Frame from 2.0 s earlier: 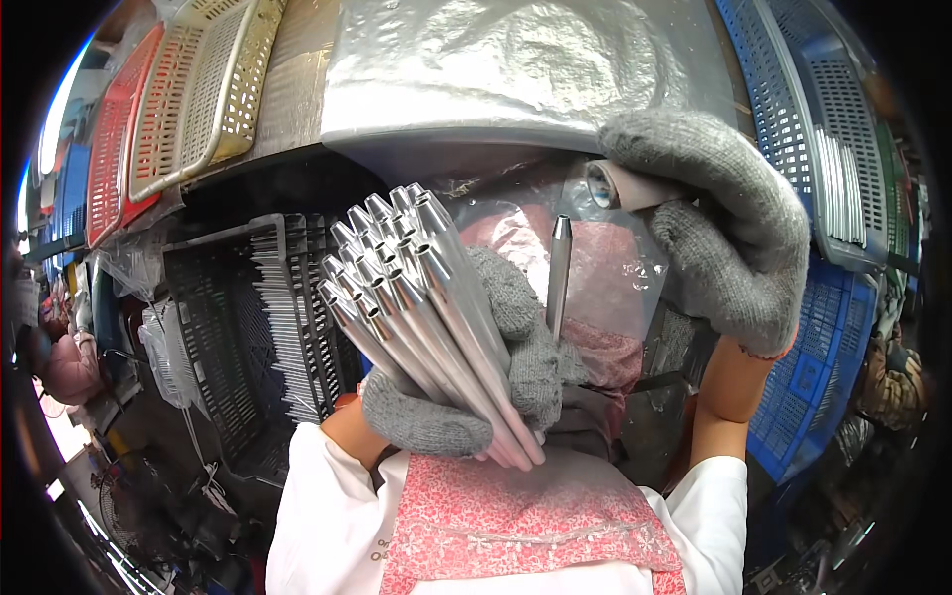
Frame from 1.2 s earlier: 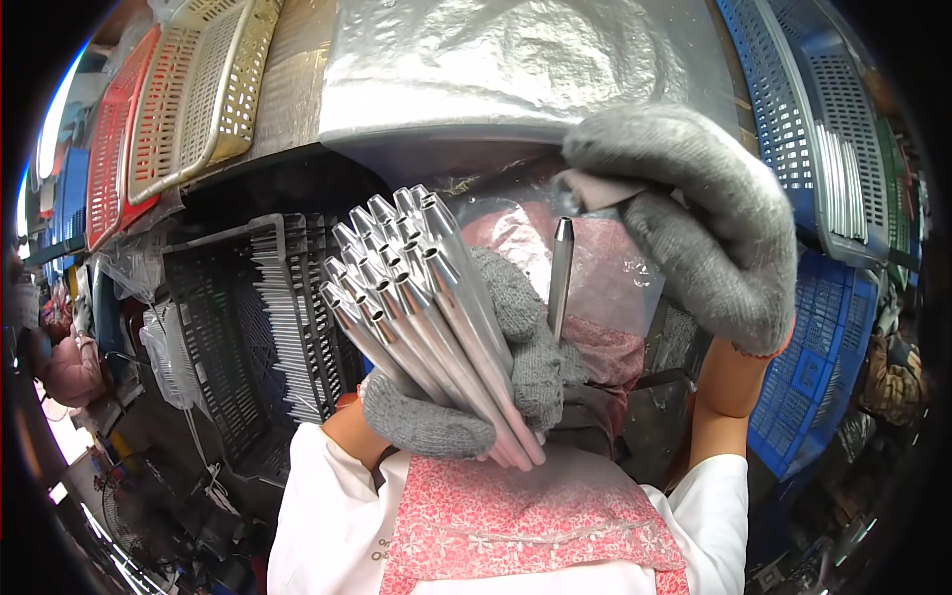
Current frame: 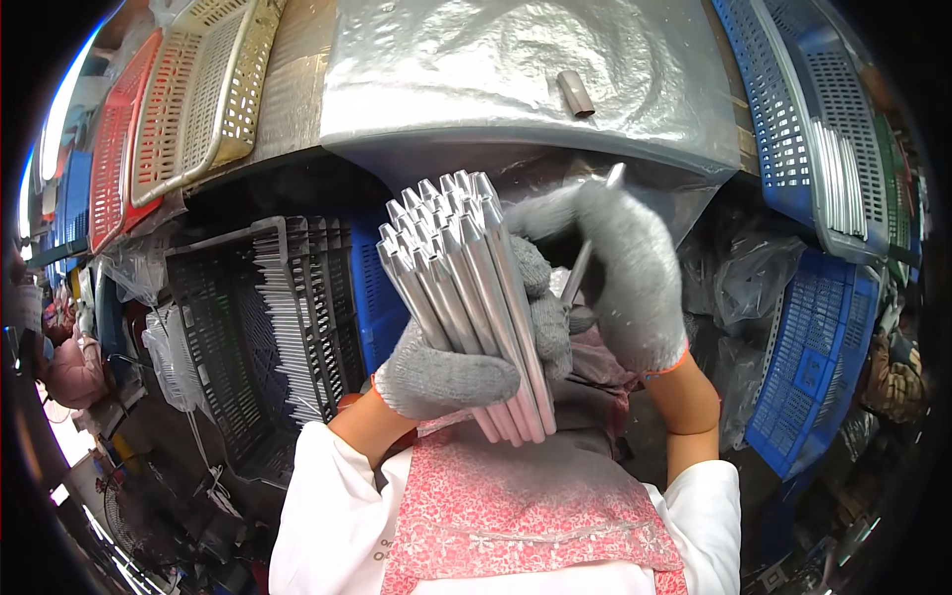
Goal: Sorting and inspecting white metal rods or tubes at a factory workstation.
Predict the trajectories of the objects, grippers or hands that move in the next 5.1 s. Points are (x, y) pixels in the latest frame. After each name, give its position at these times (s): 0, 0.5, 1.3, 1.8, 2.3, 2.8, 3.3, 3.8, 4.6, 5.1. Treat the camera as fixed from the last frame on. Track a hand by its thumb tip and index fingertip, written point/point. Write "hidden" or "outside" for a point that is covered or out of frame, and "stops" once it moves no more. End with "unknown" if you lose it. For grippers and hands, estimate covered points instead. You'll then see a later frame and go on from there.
bundle of silver metal tubes: (472, 305) (522, 307) (516, 351) (525, 352) (521, 360) (517, 357) (519, 351) (527, 361) (512, 342) (511, 343)
left hand: (508, 388)/(539, 272) (546, 320)/(554, 275) (455, 369)/(475, 344) (473, 367)/(490, 342) (471, 380)/(493, 363) (449, 370)/(472, 354) (448, 365)/(471, 352) (466, 373)/(490, 367) (433, 352)/(453, 350) unknown
right hand: (601, 187)/(543, 229) (532, 249)/(515, 233) (577, 301)/(583, 267) (581, 305)/(575, 269) (572, 327)/(566, 294) (567, 334)/(562, 302) (559, 327)/(575, 277) (577, 287)/(567, 277) (552, 312)/(545, 293) (543, 336)/(559, 279)

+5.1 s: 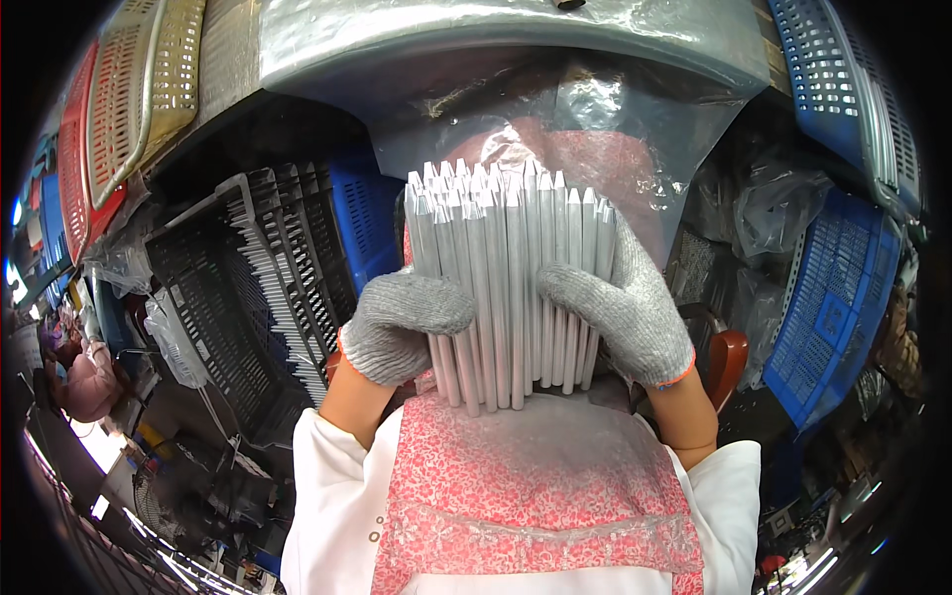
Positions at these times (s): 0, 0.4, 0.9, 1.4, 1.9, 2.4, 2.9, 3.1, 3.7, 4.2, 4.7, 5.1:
bundle of silver metal tubes: (506, 286) (504, 277) (508, 272) (511, 267) (511, 265) (510, 271) (505, 281) (505, 280) (513, 274) stops
right hand: (542, 278)/(563, 203) (536, 282)/(581, 178) unknown

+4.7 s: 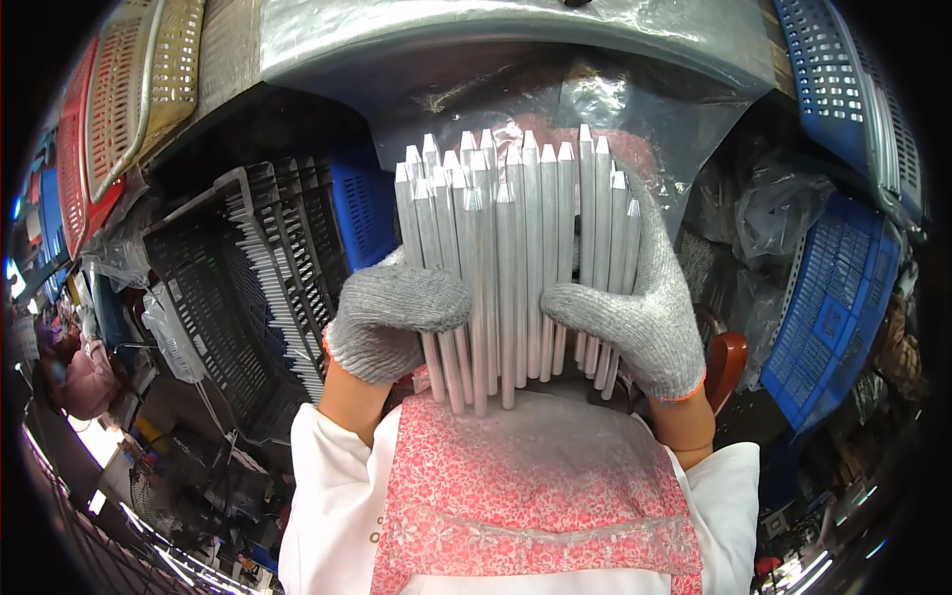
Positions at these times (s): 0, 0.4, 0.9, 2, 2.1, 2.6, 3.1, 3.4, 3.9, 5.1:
bundle of silver metal tubes: (515, 269) (516, 273) (524, 278) (525, 286) (524, 287) (527, 282) (529, 283) (539, 281) (545, 273) (548, 266)
left hand: (415, 268)/(449, 257) (430, 263)/(464, 253) (422, 273)/(465, 247) (436, 290)/(471, 250) (438, 293)/(472, 249) (447, 291)/(496, 259) (483, 321)/(500, 248) (542, 312)/(536, 248) (548, 292)/(547, 235) (551, 304)/(546, 255)
right hand: (551, 299)/(603, 172) (524, 306)/(632, 144) (546, 299)/(627, 169) (555, 325)/(626, 186) (558, 324)/(624, 189) (541, 328)/(628, 178) (567, 310)/(602, 203) (563, 308)/(598, 209) (562, 294)/(595, 201) (580, 267)/(596, 193)

